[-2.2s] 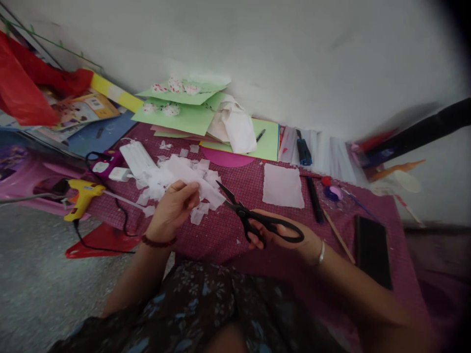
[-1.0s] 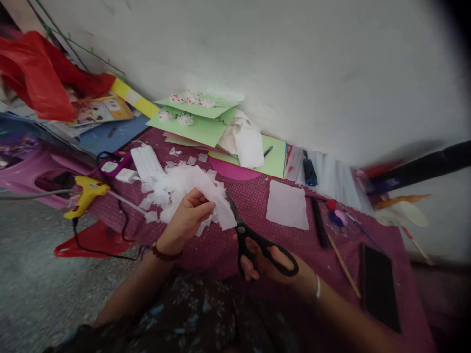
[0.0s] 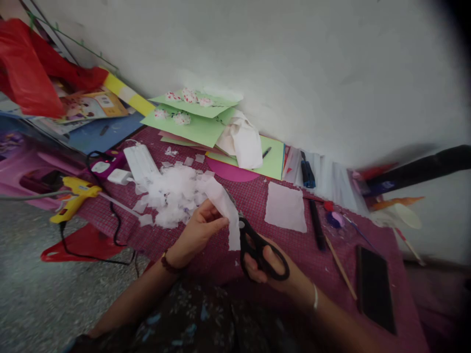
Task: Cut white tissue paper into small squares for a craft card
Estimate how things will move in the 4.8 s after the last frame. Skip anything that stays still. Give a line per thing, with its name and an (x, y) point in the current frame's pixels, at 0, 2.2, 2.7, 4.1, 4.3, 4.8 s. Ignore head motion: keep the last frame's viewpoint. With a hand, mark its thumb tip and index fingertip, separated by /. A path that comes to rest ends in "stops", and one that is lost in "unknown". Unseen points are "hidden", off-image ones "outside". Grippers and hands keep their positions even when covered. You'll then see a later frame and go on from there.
folded white tissue strip: (224, 206) (202, 214) (212, 219) stops
left hand: (231, 219)/(229, 205) (210, 210)/(205, 213) (219, 218)/(213, 220) (217, 221)/(219, 219) (216, 226)/(220, 225) (217, 222)/(218, 222)

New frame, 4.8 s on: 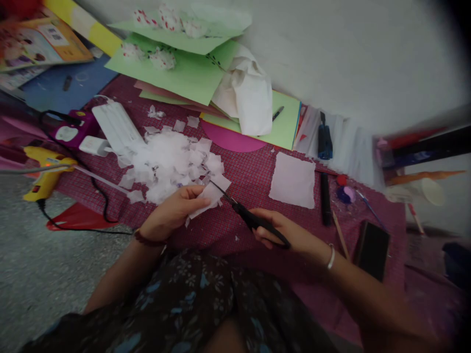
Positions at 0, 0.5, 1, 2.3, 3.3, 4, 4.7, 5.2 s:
black-handled scissors: (249, 216) (255, 225) (246, 219) (247, 222) (247, 229) (251, 229) (248, 225) (246, 220)
folded white tissue strip: (208, 197) (198, 192) (205, 201) (206, 199) (189, 192) (194, 184) (204, 196) (205, 195)
left hand: (215, 202)/(216, 201) (205, 193)/(203, 196) (214, 202)/(212, 205) (213, 198)/(207, 204) (193, 190)/(194, 184) (198, 186)/(192, 177) (212, 197)/(208, 199) (212, 194)/(210, 197)
right hand: (254, 231)/(244, 223) (266, 246)/(249, 232) (255, 239)/(243, 231) (255, 244)/(244, 233) (261, 247)/(238, 240) (261, 250)/(245, 241) (248, 247)/(235, 225) (248, 238)/(237, 225)

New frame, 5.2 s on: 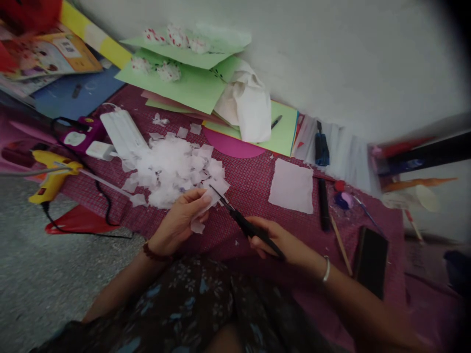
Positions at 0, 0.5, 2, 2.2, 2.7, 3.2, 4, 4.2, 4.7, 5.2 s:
black-handled scissors: (246, 224) (256, 231) (242, 230) (240, 227) (245, 222) (243, 233) (241, 234) (240, 235) (256, 266) (268, 234)
left hand: (213, 198)/(211, 200) (203, 197)/(198, 198) (205, 202)/(200, 203) (207, 201)/(202, 203) (206, 202)/(203, 203) (206, 199)/(200, 202) (179, 183)/(183, 175) (182, 190)/(177, 161) (199, 198)/(203, 198) (239, 246)/(247, 235)
right hand: (248, 241)/(237, 229) (264, 251)/(247, 238) (254, 249)/(238, 238) (251, 246)/(239, 238) (252, 241)/(240, 229) (253, 253)/(239, 238) unknown

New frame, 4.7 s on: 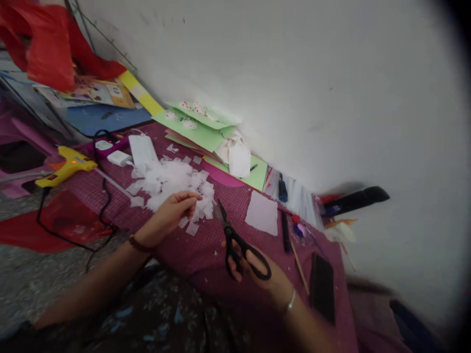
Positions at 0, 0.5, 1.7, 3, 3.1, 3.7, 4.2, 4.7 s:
black-handled scissors: (235, 242) (243, 242) (263, 263) (263, 263) (263, 263) (263, 263) hidden hidden
white tissue sheet: (262, 213) (262, 213) (262, 213) (262, 213) (262, 213) (254, 195) (222, 220) (217, 212)
left hand: (198, 202)/(199, 205) (217, 258)/(225, 249) (163, 245)/(176, 251) (239, 241)/(243, 244) (259, 237)/(267, 229) (262, 196)/(262, 198) (220, 215)/(223, 211) (212, 200)/(214, 197)
right hand: (245, 253)/(225, 253) (245, 258)/(244, 238) (266, 287)/(271, 273) (260, 292)/(257, 274) (252, 284)/(249, 267) (266, 274)/(265, 261) (244, 221)/(228, 216) (228, 214)/(225, 210)

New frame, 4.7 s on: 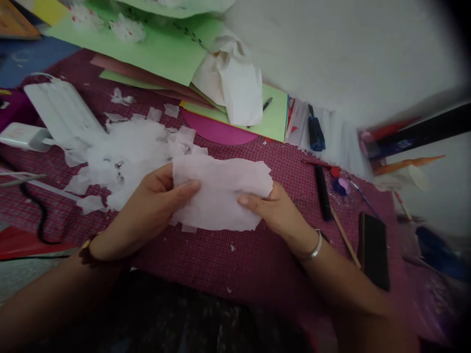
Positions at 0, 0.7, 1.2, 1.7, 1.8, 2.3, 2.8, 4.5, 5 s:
white tissue sheet: (219, 193) (225, 182) (224, 200) (226, 199) (228, 197) (222, 190) (235, 185) (168, 156) (174, 165)
left hand: (203, 180)/(206, 172) (210, 183)/(212, 177) (202, 189)/(201, 190) (200, 188)/(192, 191) (206, 200)/(196, 185) (197, 178)/(193, 160) (201, 192)/(234, 208) (157, 153)/(152, 150) (176, 170)/(160, 167)
right hand: (237, 200)/(231, 188) (246, 187)/(246, 185) (252, 189)/(247, 192) (253, 191)/(259, 200) (254, 189)/(260, 198) (254, 194)/(262, 203) (260, 199)/(261, 212) unknown

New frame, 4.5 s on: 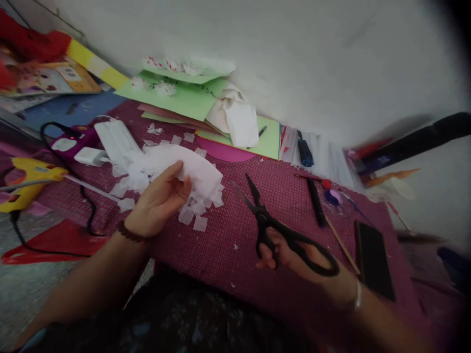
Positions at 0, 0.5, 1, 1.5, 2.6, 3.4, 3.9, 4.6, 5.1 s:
black-handled scissors: hidden (256, 223) (254, 222) (252, 222) (246, 216) (283, 207) (291, 214) stops
white tissue sheet: (188, 169) (193, 175) (198, 179) (213, 192) (222, 211) (231, 181) (257, 170) (242, 171) (241, 174)
left hand: (181, 165)/(180, 163) (195, 177)/(186, 173) (202, 181)/(192, 183) (213, 189)/(207, 194) (222, 206)/(223, 209) (232, 185)/(236, 184) (254, 169)/(267, 139) (233, 169)/(228, 166) (222, 166)/(214, 169)

